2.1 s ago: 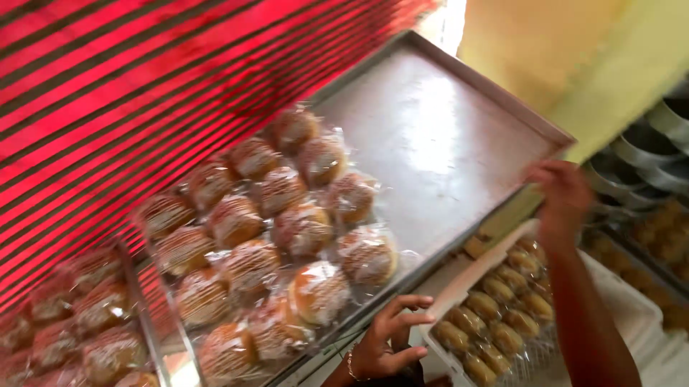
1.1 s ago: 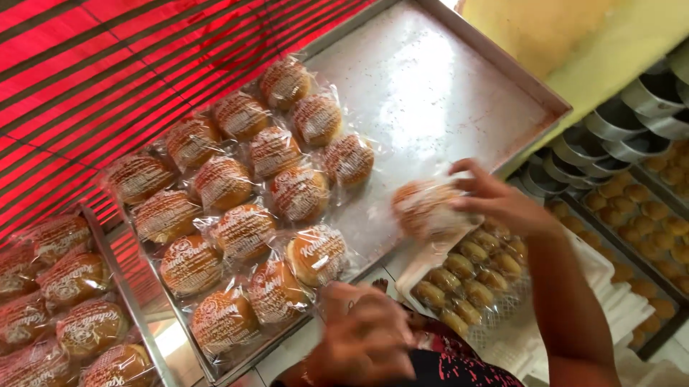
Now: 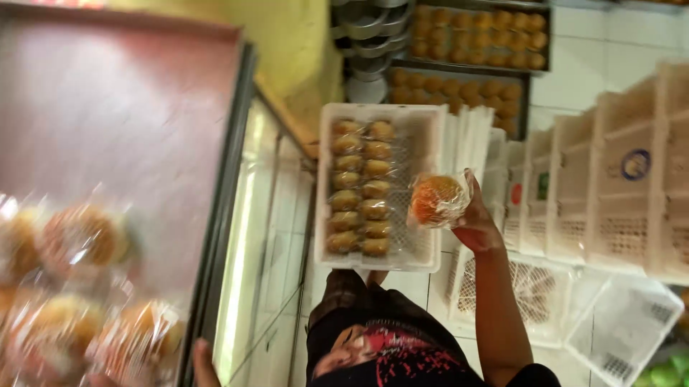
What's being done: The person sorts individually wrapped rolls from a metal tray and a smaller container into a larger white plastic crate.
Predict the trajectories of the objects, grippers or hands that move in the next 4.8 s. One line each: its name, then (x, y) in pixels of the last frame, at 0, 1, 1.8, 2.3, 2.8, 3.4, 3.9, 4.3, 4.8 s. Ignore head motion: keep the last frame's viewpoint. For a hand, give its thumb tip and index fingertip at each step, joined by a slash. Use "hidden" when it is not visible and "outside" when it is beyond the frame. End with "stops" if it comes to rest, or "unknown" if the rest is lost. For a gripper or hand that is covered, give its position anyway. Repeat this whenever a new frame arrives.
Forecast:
plastic-wrapped round roll: (438, 200) (435, 137) (445, 152) (458, 172) stops
plastic-wrapped round roll: (84, 236) (84, 236) (84, 236) (84, 236) (195, 198) (406, 193) (413, 196) (396, 211) (398, 230)
left hand: (220, 329)/(150, 325) (417, 244)/(422, 229) (401, 232)/(405, 216) (368, 260)/(367, 241) (254, 269)/(291, 230) (363, 213)/(366, 212) (363, 206)/(369, 210) (362, 192)/(366, 189) (387, 210)/(387, 211)
right hand: (456, 222)/(465, 167) (437, 151)/(441, 149) (441, 97)/(458, 76) (204, 169)/(225, 166) (257, 180)/(264, 180) (450, 214)/(452, 219) (461, 221)/(462, 229) (432, 234)/(436, 238) (404, 244)/(406, 212)

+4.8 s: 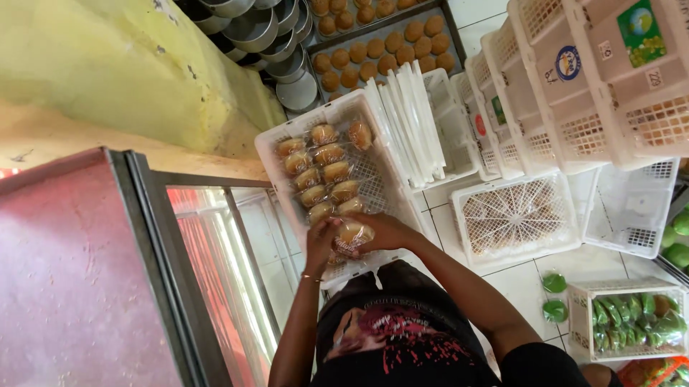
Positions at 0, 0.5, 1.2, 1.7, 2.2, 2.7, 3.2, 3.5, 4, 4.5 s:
plastic-wrapped round roll: (353, 234) (384, 144) hidden hidden hidden hidden (389, 135) stops
plastic-wrapped round roll: outside outside outside outside outside outside (378, 217) (384, 190) (399, 160) hidden
left hand: (335, 220)/(337, 221) (332, 245)/(331, 235) (333, 263)/(331, 252) outside/(260, 385) outside/(248, 379) (206, 348)/(229, 284) (344, 193)/(353, 207) (364, 191)/(361, 183) (411, 248)/(402, 238) (401, 247)/(395, 234)
right hand: (354, 255)/(351, 219) (376, 155)/(380, 136) (380, 147)/(396, 128) (150, 222)/(130, 204) (117, 285)/(119, 283) (298, 272)/(297, 263) (387, 228)/(377, 175) (391, 194)/(400, 157) (394, 172)/(394, 150) (401, 162)/(404, 142)

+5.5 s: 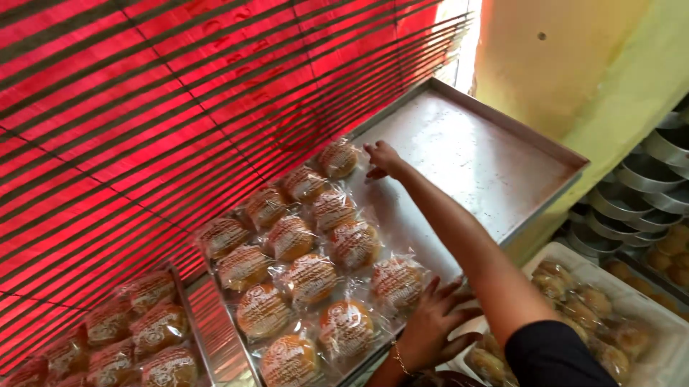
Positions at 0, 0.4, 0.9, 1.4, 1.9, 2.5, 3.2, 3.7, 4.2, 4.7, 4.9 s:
plastic-wrapped round roll: (339, 159) (355, 151) (530, 226) (686, 321) (589, 336) (552, 342) outside stops
plastic-wrapped round roll: (305, 184) (305, 184) (305, 184) (305, 184) (305, 184) (305, 184) (305, 184) (305, 184) (296, 190) (317, 157) (395, 158)
left hand: (480, 336)/(481, 310) (466, 335)/(468, 318) (450, 247)/(439, 219) (566, 270)/(569, 281) (526, 334)/(517, 330) (491, 369)/(478, 353) (460, 376)/(454, 352) outside/(486, 384) outside/(415, 385) outside outside/(461, 382)
right hand: (364, 146)/(370, 152) (381, 158)/(384, 162) (554, 266)/(559, 268) (614, 337)/(649, 287) (537, 347)/(554, 330) (490, 353)/(512, 340) (529, 347)/(524, 342) (497, 208)/(490, 202) (324, 186)/(339, 191) (347, 165)/(342, 162) (432, 179)/(429, 177)

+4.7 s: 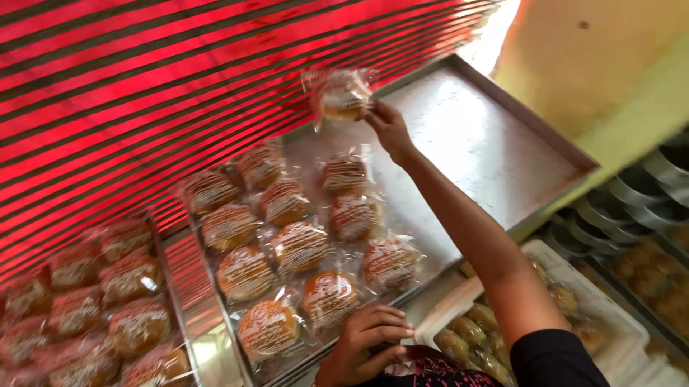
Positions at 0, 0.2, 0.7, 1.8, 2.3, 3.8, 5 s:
plastic-wrapped round roll: (343, 96) (438, 104) (548, 274) (507, 222) (520, 244) stops
plastic-wrapped round roll: (390, 262) (390, 262) (390, 262) (390, 262) (390, 262) (535, 263) (484, 251)
left hand: (406, 352)/(413, 335) (424, 353)/(454, 318) (491, 246)/(495, 247) (431, 273)/(436, 277) (459, 295)/(465, 297) (472, 242)/(490, 252) (422, 274)/(425, 276)
right hand: (366, 114)/(360, 109) (452, 138)/(449, 136) (529, 312)/(538, 307) (488, 232)/(509, 226) (516, 240)/(545, 235) (582, 241)/(585, 243) (459, 259)/(484, 241)

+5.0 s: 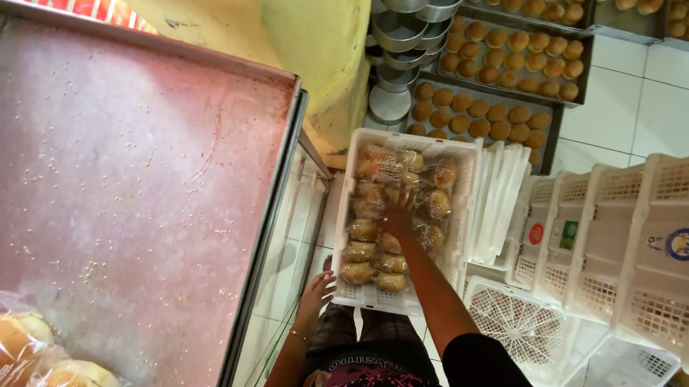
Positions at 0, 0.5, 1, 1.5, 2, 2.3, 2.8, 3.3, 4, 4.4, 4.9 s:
plastic-wrapped round roll: (385, 197) hidden hidden hidden hidden hidden hidden hidden hidden (385, 221) (385, 221)
plastic-wrapped round roll: (75, 376) (75, 376) (75, 376) outside outside (334, 350) (319, 341) (335, 338) (391, 346) (382, 280) (371, 242)
left hand: (327, 280)/(334, 274) (358, 332)/(360, 312) outside outside/(256, 359) (339, 345)/(344, 355) (358, 353)/(367, 346) (330, 328)/(335, 339) (347, 336)/(339, 334) (366, 372)/(358, 380) (355, 308)/(356, 312) (354, 264)/(348, 264)
right hand: (368, 219)/(382, 184) (402, 188)/(441, 166) (160, 268)/(175, 258) (188, 376)/(210, 382) outside (407, 360)/(389, 364) (371, 377)/(358, 369) (403, 346)/(388, 342) (441, 285)/(430, 292) (414, 258)/(410, 261) (395, 238)/(394, 239)

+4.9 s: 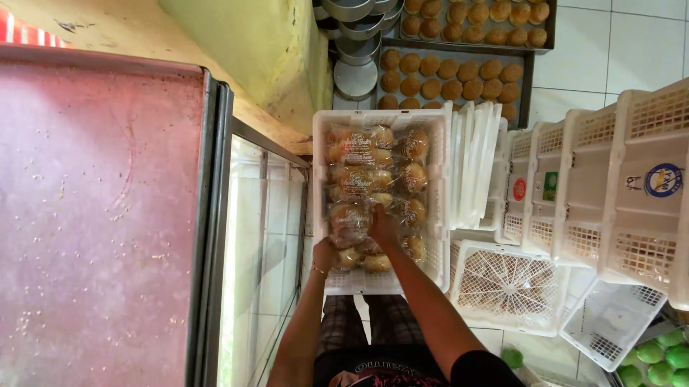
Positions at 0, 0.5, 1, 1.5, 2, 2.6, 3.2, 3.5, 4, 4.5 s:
plastic-wrapped round roll: (351, 221) (348, 232) (347, 236) hidden hidden hidden hidden hidden hidden (334, 228)
plastic-wrapped round roll: outside outside outside outside outside outside outside outside (330, 294) (329, 277)
left hand: (341, 246)/(334, 247) (338, 251)/(337, 242) (335, 267)/(334, 254) (324, 283)/(324, 265) outside outside outside (250, 365)/(231, 355) (305, 244)/(299, 244) (338, 294)/(318, 261)
right hand: (373, 214)/(373, 215) (339, 250)/(338, 234) (353, 254)/(340, 236) (365, 217)/(391, 192) (72, 313)/(79, 300) (38, 314)/(51, 311) (278, 368)/(276, 347) (354, 348)/(351, 331) (377, 252)/(371, 259) (347, 265)/(351, 249)

